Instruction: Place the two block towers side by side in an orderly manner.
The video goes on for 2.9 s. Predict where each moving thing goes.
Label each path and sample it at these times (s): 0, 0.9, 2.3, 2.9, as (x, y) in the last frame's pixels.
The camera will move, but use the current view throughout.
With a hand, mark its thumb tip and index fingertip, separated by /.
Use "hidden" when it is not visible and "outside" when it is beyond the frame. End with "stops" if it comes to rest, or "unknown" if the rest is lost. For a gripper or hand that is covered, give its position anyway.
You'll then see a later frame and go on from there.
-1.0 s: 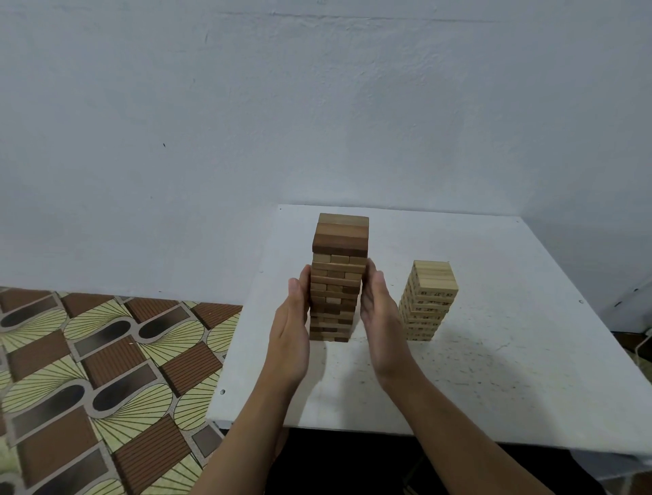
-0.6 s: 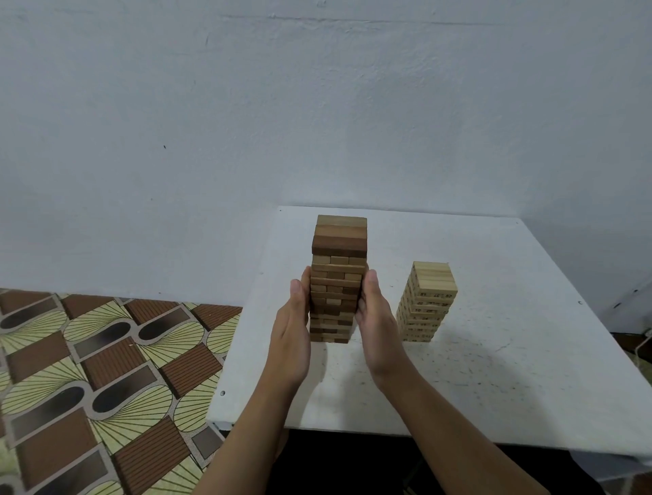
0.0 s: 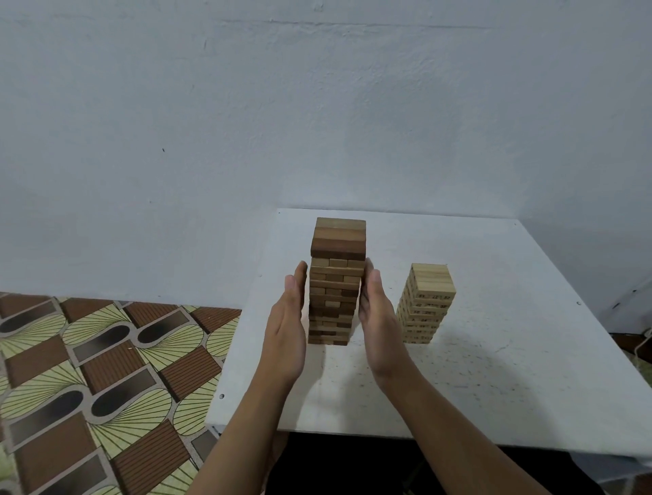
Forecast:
left hand: (289, 274)/(307, 255) (295, 240)/(333, 225) (288, 298)/(296, 286) (293, 259)/(298, 232)
right hand: (372, 268)/(355, 254) (370, 249)/(352, 229) (417, 313)/(399, 305) (390, 259)/(378, 235)

